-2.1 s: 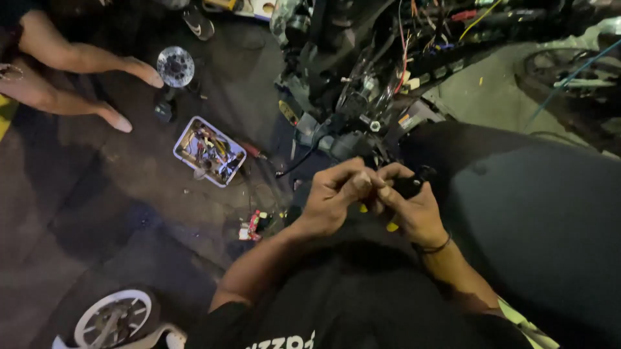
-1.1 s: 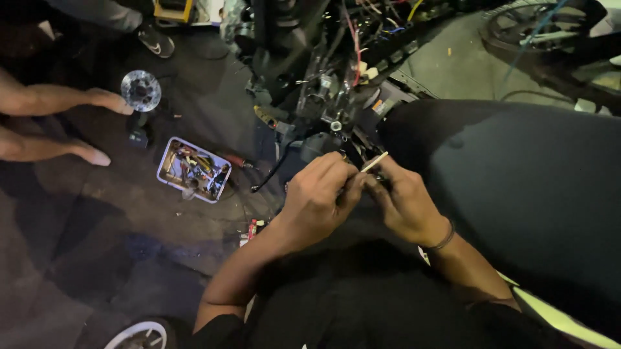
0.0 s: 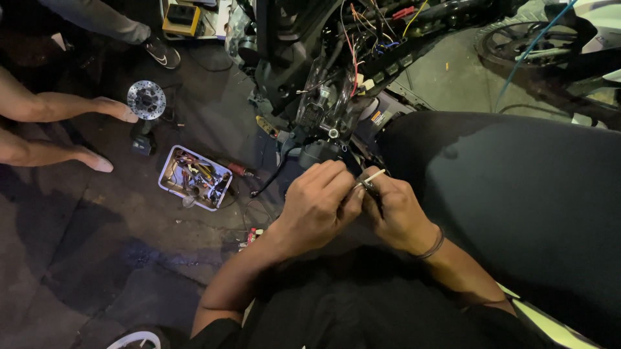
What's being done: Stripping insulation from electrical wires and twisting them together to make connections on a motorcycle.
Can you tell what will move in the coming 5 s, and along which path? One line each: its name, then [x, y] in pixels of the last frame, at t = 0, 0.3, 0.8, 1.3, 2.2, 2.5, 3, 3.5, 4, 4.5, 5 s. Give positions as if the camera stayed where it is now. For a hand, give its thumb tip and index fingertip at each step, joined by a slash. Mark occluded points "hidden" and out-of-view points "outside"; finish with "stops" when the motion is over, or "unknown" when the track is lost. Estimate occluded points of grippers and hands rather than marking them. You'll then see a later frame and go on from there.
yellow-handled wire stripper: [370, 188] [370, 189] [370, 195] [368, 199] [371, 278] [372, 296] [364, 258] [390, 185] [395, 148] [392, 137] [394, 139]
thin white electrical wire: [373, 177] [373, 180] [374, 187] [374, 189] [320, 216] [310, 227] [319, 240] [351, 182] [354, 146] [354, 148] [356, 152]
left hand: [364, 186]/[345, 198] [364, 189]/[346, 201] [365, 194]/[346, 211] [366, 197]/[345, 215] [354, 263]/[337, 269] [327, 278]/[317, 279] [330, 259]/[339, 242] [352, 176]/[348, 170] [347, 132]/[344, 127] [355, 126]/[354, 121] [348, 130]/[346, 128]
right hand: [360, 191]/[356, 192] [363, 195]/[358, 193] [365, 200]/[359, 202] [365, 203]/[360, 202] [350, 265]/[348, 273] [380, 278]/[372, 276] [325, 244]/[334, 238] [354, 183]/[355, 183] [358, 149]/[356, 154] [355, 135]/[354, 138] [354, 135]/[351, 140]

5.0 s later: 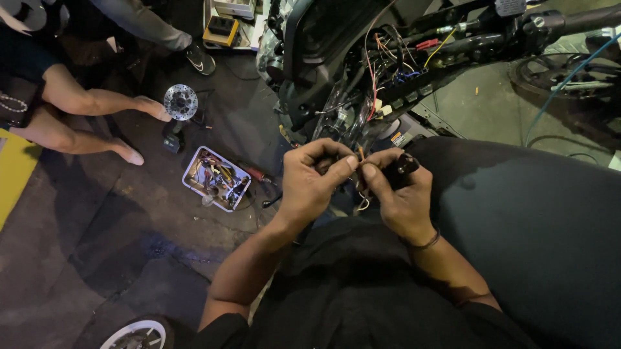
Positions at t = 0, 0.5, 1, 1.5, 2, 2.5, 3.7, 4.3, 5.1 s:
yellow-handled wire stripper: [400, 170] [406, 166] [398, 172] [399, 169] [400, 164] [397, 160] [389, 164] [394, 160] [380, 164]
thin white electrical wire: [362, 178] [367, 178] [360, 179] [357, 183] [359, 181] [359, 176] [350, 179] [357, 177] [347, 181]
left hand: [356, 157]/[355, 154] [343, 171]/[335, 149] [350, 163]/[356, 180] [349, 181]/[342, 165] [345, 182]/[338, 157] [350, 182]/[341, 159] [338, 163]/[343, 175] [345, 178]/[340, 157] [321, 176]/[336, 170]
right hand: [361, 162]/[359, 166] [369, 161]/[370, 164] [363, 163]/[364, 165] [361, 165]/[364, 171] [363, 164]/[366, 168] [364, 157]/[367, 162] [353, 166]/[356, 160] [355, 164]/[357, 161] [350, 174]/[349, 176]

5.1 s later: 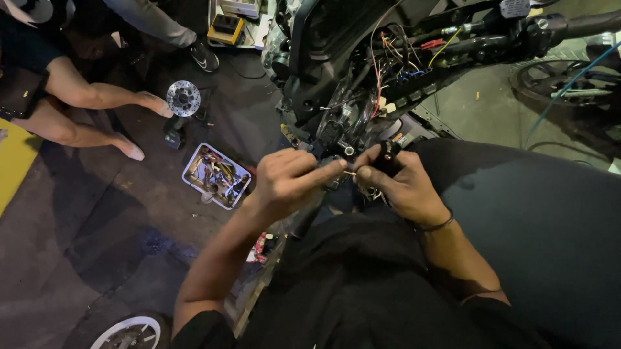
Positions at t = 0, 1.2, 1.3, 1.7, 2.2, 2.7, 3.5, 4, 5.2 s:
yellow-handled wire stripper: [386, 159] [363, 173] [361, 174] [354, 181] [352, 185] [358, 173] [356, 165] [385, 150] [351, 81]
thin white electrical wire: [353, 174] [348, 178] [347, 176] [330, 187] [326, 190] [329, 186] [332, 179] [354, 167] [332, 90]
left hand: [328, 168]/[343, 162] [335, 177]/[338, 176] [338, 174]/[330, 177] [312, 186]/[321, 184] [314, 187]/[325, 180] [318, 180]/[326, 179] [314, 172]/[322, 175] [291, 113]/[306, 115] [323, 86]/[327, 84]
right hand: [356, 168]/[355, 170] [347, 184]/[345, 183] [347, 181]/[349, 179] [327, 189]/[338, 198] [329, 192]/[328, 195] [331, 190]/[331, 199] [329, 182]/[328, 190] [352, 160]/[350, 157] [338, 97]/[338, 90]

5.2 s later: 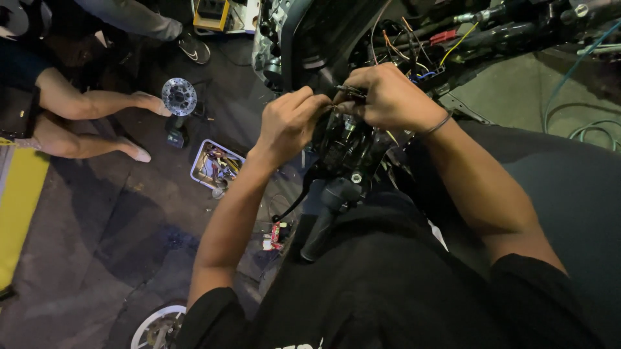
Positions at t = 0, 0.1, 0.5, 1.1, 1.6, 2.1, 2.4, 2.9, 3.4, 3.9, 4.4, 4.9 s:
yellow-handled wire stripper: [353, 93] [352, 92] [351, 91] [348, 100] [346, 99] [341, 106] [338, 110] [340, 109] [341, 111] [346, 107] [345, 103] [345, 99]
left hand: [322, 102]/[326, 101] [323, 103]/[326, 102] [329, 104]/[328, 100] [327, 109]/[327, 103] [327, 107]/[326, 104] [320, 108]/[323, 108] [327, 108]/[330, 111] [315, 113]/[322, 111] [322, 112]/[323, 102] [326, 113]/[328, 109] [335, 105]/[331, 113] [327, 115]/[328, 112]

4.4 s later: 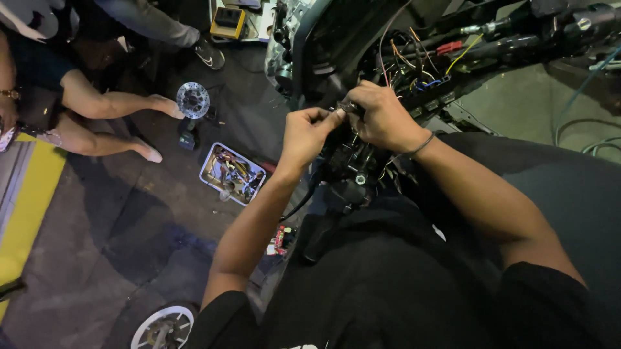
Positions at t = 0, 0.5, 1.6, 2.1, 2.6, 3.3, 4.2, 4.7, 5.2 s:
left hand: [343, 111]/[339, 119] [335, 120]/[336, 117] [334, 112]/[336, 107] [327, 111]/[327, 113] [331, 109]/[330, 96] [337, 112]/[334, 117] [330, 116]/[330, 115] [330, 114]/[329, 108] [330, 113]/[331, 110]
right hand: [350, 115]/[351, 110] [348, 110]/[349, 108] [346, 118]/[351, 122] [349, 123]/[349, 128] [352, 120]/[344, 122] [346, 124]/[346, 123] [340, 122]/[352, 121] [342, 117]/[351, 119] [340, 113]/[347, 113]

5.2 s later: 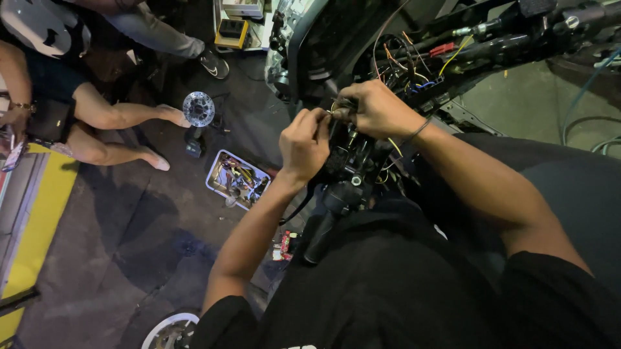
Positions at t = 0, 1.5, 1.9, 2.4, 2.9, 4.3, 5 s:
yellow-handled wire stripper: [346, 107] [351, 106] [349, 106] [352, 105] [353, 118] [352, 108] [350, 97]

